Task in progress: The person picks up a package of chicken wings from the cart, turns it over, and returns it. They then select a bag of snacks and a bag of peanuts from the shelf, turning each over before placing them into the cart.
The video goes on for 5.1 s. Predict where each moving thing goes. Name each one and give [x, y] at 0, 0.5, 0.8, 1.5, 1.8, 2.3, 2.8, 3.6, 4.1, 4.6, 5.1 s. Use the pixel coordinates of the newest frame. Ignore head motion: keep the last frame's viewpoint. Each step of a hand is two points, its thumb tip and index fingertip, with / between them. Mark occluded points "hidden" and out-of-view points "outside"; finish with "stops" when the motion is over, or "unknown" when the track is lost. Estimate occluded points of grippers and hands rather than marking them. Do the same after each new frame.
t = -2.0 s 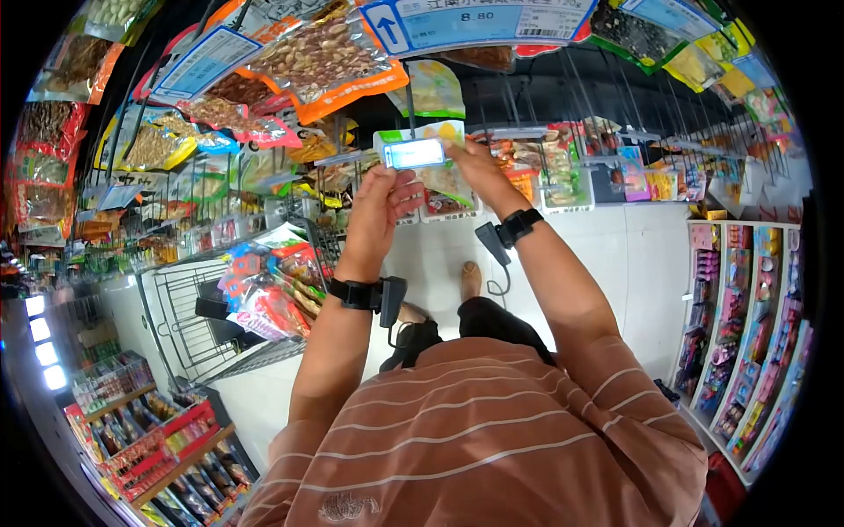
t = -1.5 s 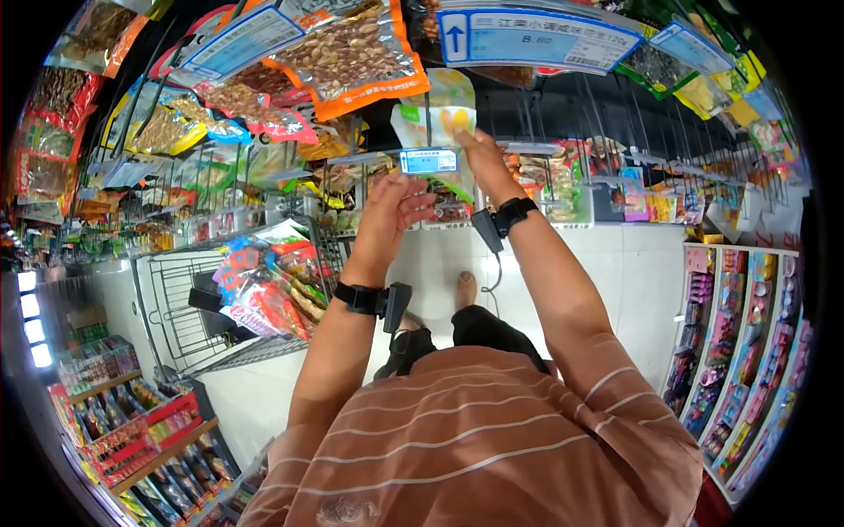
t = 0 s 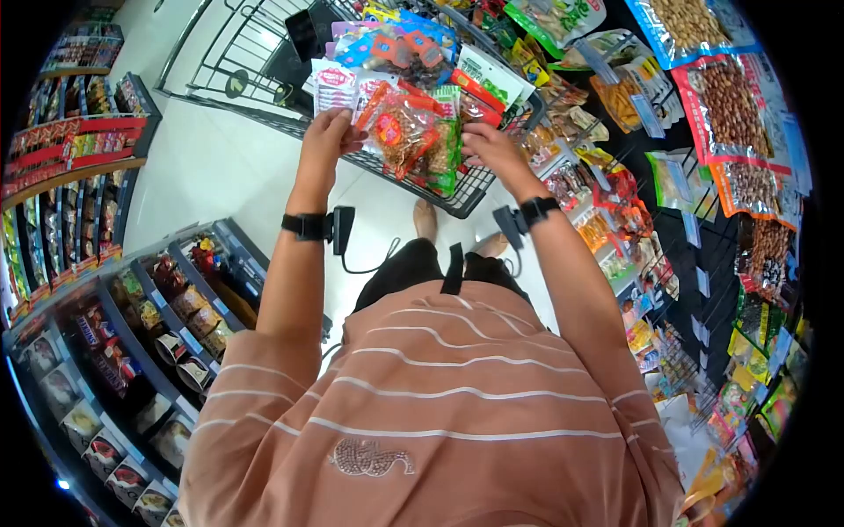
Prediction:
red-trimmed clear peanut bag: [400, 130] [400, 128] [400, 124] [434, 118] [485, 134] [527, 167] [548, 174] [555, 180] [552, 178] [591, 207] [620, 233]
left hand: [348, 112]/[354, 114] [331, 147]/[342, 148] [341, 149]/[351, 153] [376, 133]/[395, 144] [441, 114]/[479, 118] [515, 148]/[531, 143] [541, 156]/[551, 152] [553, 164]/[561, 158] [549, 161]/[559, 160] [600, 195]/[602, 189] [632, 226]/[632, 220]
right hand: [465, 134]/[463, 130] [427, 135]/[437, 136] [418, 135]/[423, 138] [467, 130]/[461, 133] [542, 186]/[530, 188] [673, 193]/[674, 182] [678, 202]/[675, 192] [679, 205]/[674, 196] [680, 237]/[674, 219] [697, 291]/[696, 283] [697, 295]/[695, 286]

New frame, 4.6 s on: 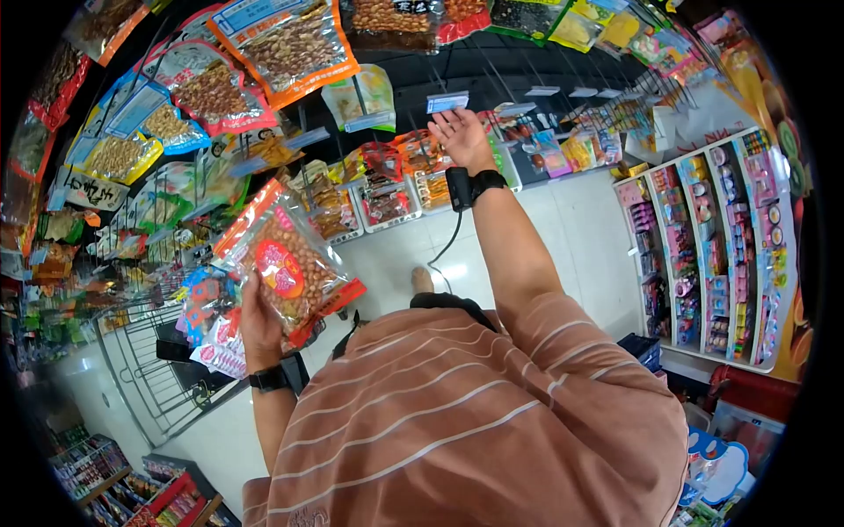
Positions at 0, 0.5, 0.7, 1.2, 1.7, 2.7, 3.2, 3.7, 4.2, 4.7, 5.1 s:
red-trimmed clear peanut bag: [285, 265] [312, 242] [321, 237] [347, 207] [365, 199] [416, 171] [426, 168] [442, 157] [408, 179] [396, 180] [397, 185]
left hand: [251, 276]/[262, 261] [279, 251]/[290, 236] [285, 247]/[298, 229] [322, 215]/[326, 201] [339, 202]/[342, 194] [380, 177]/[380, 171] [403, 172]/[389, 158] [428, 168]/[398, 150] [400, 170]/[437, 167] [378, 159]/[443, 152] [385, 192]/[419, 185]
right hand: [460, 108]/[453, 108] [459, 113]/[450, 114] [461, 116]/[447, 117] [393, 166]/[376, 173] [394, 175]/[382, 175] [448, 157]/[436, 153] [459, 152]/[448, 149] [479, 148]/[469, 143] [482, 186]/[447, 163] [462, 252]/[424, 234] [479, 202]/[445, 187]

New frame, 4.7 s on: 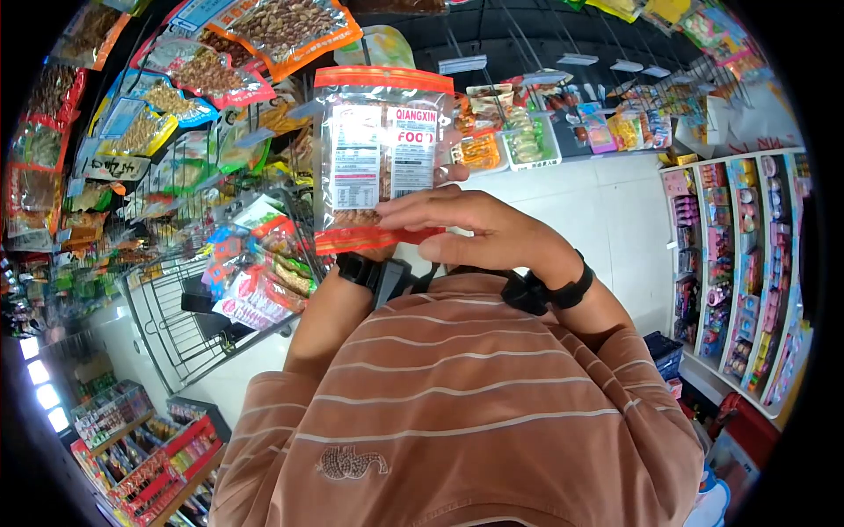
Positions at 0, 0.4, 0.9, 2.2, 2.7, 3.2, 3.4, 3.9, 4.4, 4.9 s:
red-trimmed clear peanut bag: [382, 158] [394, 159] [445, 150] [456, 99] [452, 65] [447, 46] stops
red-trimmed clear peanut bag: [274, 292] [274, 292] [274, 292] [274, 292] [274, 292] [274, 292] [274, 292] [274, 283] [274, 281] [255, 289]
left hand: [353, 139]/[433, 128] [373, 169]/[418, 159] [425, 151]/[423, 150] [436, 104]/[428, 101] [394, 165]/[382, 157] [291, 243]/[294, 242] [265, 270]/[269, 273] [272, 272]/[269, 278] [275, 274]/[276, 280] [256, 294]/[258, 299]
right hand: [424, 252]/[388, 227] [458, 192]/[429, 170] [478, 147]/[475, 148] [485, 98]/[482, 96] [470, 65]/[470, 62] [471, 72]/[473, 71] [462, 108]/[458, 108] [357, 208]/[358, 207] [313, 247]/[318, 247] [277, 282]/[280, 276]

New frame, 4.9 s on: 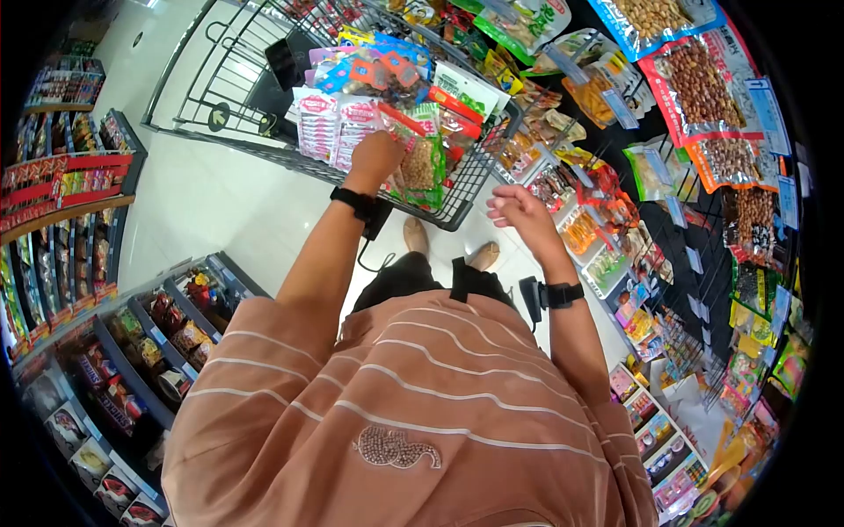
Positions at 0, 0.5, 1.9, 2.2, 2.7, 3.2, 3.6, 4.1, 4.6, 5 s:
red-trimmed clear peanut bag: [400, 140] [444, 140] [600, 219] [625, 237] [651, 261] [633, 242] [622, 238] [628, 249] [634, 277] [640, 281]
left hand: [399, 146]/[388, 148] [454, 151]/[447, 151] [590, 223]/[583, 203] [620, 242]/[609, 217] [654, 265]/[639, 227] [622, 239]/[636, 247] [598, 229]/[625, 238] [631, 254]/[626, 259] [637, 270]/[629, 251] [639, 276]/[637, 265]
right hand: [500, 202]/[494, 194] [441, 193]/[460, 148] [620, 243]/[611, 222] [638, 261]/[631, 242] [660, 290]/[656, 266] [664, 343]/[662, 306] [653, 350]/[651, 318] [671, 327]/[662, 296] [650, 300]/[639, 289] [652, 296]/[645, 289]

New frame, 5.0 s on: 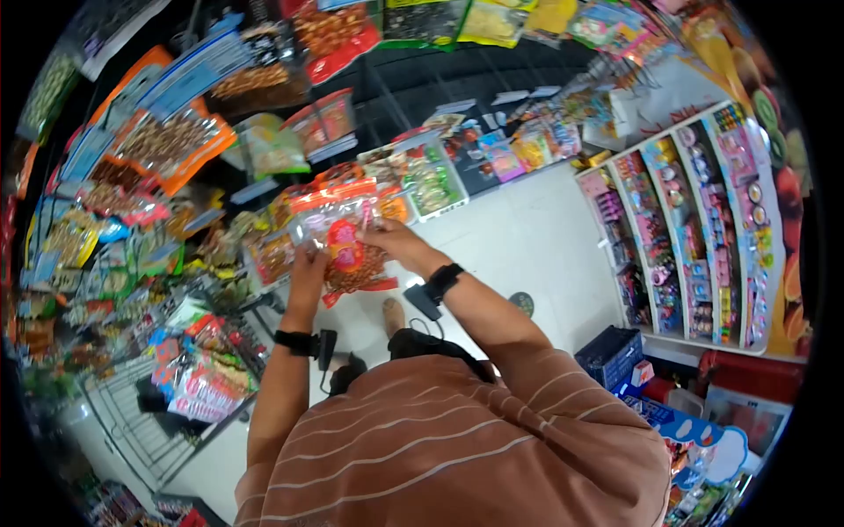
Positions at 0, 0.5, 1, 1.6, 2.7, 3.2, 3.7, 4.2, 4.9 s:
red-trimmed clear peanut bag: [343, 241] [354, 215] [360, 191] [345, 183] [340, 161] [332, 131] [328, 121] stops
left hand: [327, 251]/[323, 242] [331, 228]/[324, 223] [331, 230]/[318, 222] [322, 234]/[312, 228] [301, 269]/[292, 265] [283, 300]/[274, 297] [267, 309]/[260, 308] [229, 347]/[235, 343] [193, 378]/[187, 371]
right hand: [360, 233]/[360, 232] [372, 206]/[372, 196] [375, 185]/[374, 183] [356, 175]/[354, 169] [349, 156]/[347, 152] [338, 128]/[339, 134] [340, 147]/[339, 137] [336, 240]/[335, 240] [260, 337]/[266, 335]

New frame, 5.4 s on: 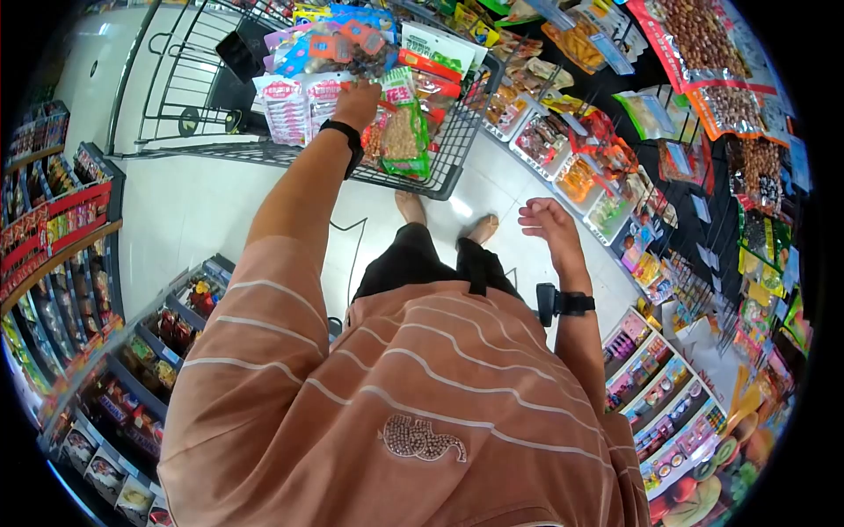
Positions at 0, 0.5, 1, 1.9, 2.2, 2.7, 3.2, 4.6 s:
red-trimmed clear peanut bag: [373, 129] [366, 139] [372, 139] [546, 168] [571, 180] [581, 191] [544, 195] [547, 208]
left hand: [369, 100]/[374, 92] [363, 119]/[364, 119] [373, 137]/[385, 134] [534, 148]/[522, 132] [582, 186]/[568, 169] [585, 197]/[574, 186] [535, 206]/[525, 200] [550, 210]/[534, 197]
right hand: [537, 204]/[528, 205] [513, 201]/[505, 202] [449, 185]/[453, 148] [579, 191]/[566, 177] [611, 197]/[594, 183] [660, 186]/[638, 172] [663, 134]/[652, 125] [666, 139]/[652, 131]

